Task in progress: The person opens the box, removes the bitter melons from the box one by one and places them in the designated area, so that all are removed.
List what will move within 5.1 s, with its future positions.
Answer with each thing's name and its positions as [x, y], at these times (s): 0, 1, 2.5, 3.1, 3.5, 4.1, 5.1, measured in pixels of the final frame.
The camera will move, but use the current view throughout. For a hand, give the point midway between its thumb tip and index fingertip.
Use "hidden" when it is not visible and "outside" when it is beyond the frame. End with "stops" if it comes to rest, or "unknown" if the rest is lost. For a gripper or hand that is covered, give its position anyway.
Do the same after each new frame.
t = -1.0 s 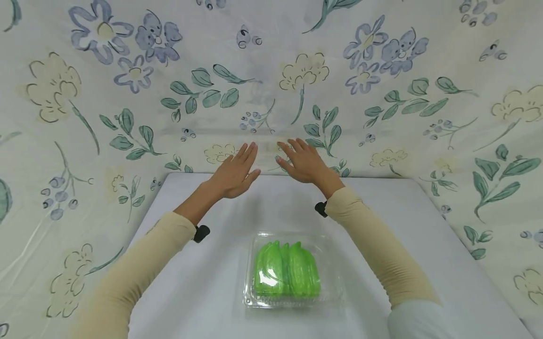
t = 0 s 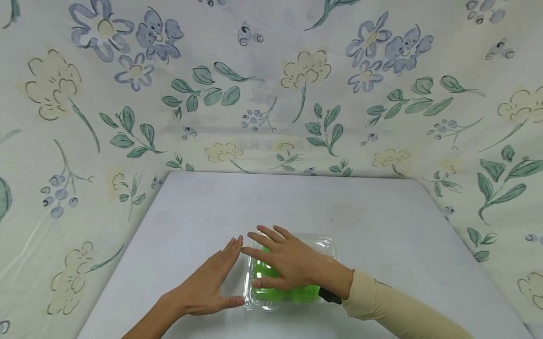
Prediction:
left hand: [237, 268] [241, 285] [244, 285] [245, 287] [246, 288] [244, 288] [272, 249]
right hand: [241, 265] [246, 298] [246, 296] unknown

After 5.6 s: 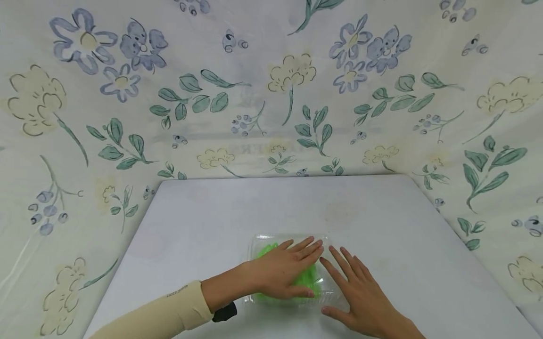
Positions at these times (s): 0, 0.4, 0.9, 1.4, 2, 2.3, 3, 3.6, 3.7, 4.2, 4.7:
left hand: [314, 272] [328, 281] [333, 288] [340, 282] [337, 284] [337, 286] [336, 283] [335, 281] stops
right hand: [316, 284] [329, 284] [333, 285] [332, 284] [332, 283] [330, 283] [330, 281] stops

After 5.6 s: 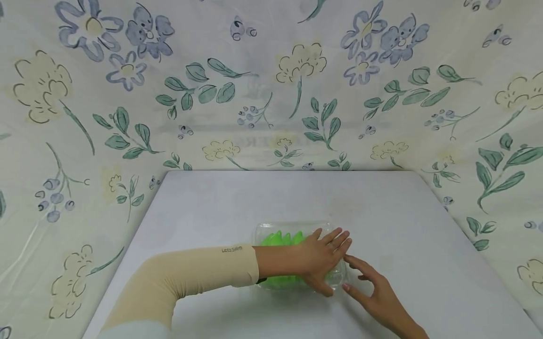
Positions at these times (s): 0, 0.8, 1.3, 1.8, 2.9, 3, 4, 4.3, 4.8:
clear plastic clamshell box: [297, 257] [296, 256] [297, 255] [295, 253] [290, 246] [290, 245] [289, 238] stops
left hand: [337, 268] [292, 251] [248, 239] [232, 244] unknown
right hand: [336, 270] [336, 259] [337, 245] [337, 231] [325, 191] [324, 188] [311, 161] [306, 157] [304, 155]

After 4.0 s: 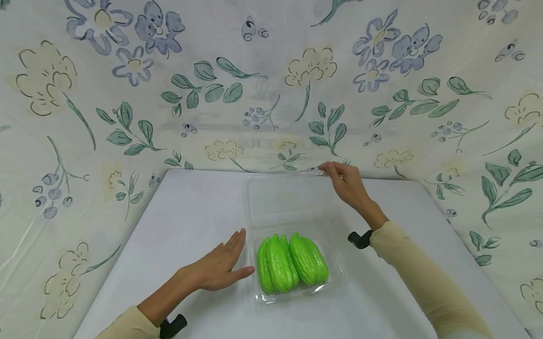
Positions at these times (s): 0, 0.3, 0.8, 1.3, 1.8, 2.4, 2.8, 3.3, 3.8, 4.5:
right hand: [317, 166] [312, 163] [310, 160] [309, 165] [308, 170] [306, 180] [305, 187] [311, 187] [316, 184] [315, 182]

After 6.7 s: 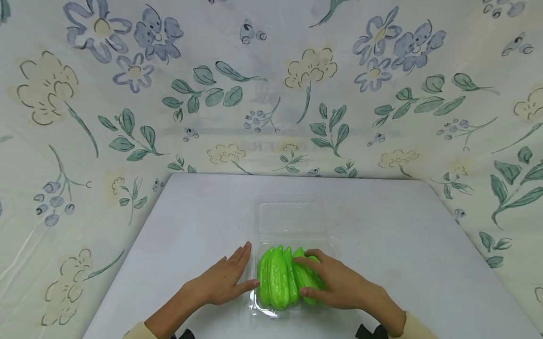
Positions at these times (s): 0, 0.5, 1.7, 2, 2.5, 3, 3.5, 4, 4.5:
green bitter melon: [305, 277] [306, 276] [347, 264] [355, 265] [356, 269] [354, 274] stops
right hand: [291, 276] [292, 277] [333, 259] [341, 259] [345, 263] [342, 266] [343, 262] [336, 257] [319, 264]

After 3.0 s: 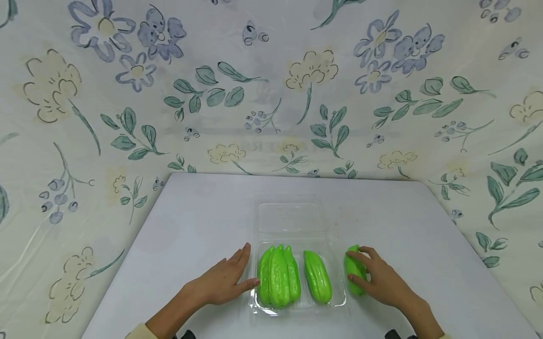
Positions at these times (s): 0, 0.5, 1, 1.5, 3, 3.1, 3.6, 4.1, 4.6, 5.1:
green bitter melon: [317, 277] [317, 277] [317, 277] [317, 277] [315, 277] [313, 276] [314, 274] [321, 266] [339, 257] [352, 252]
right hand: [341, 265] [343, 261] [336, 256] [319, 263] [301, 276] [300, 276] [300, 275] [309, 268] [327, 257] [341, 252]

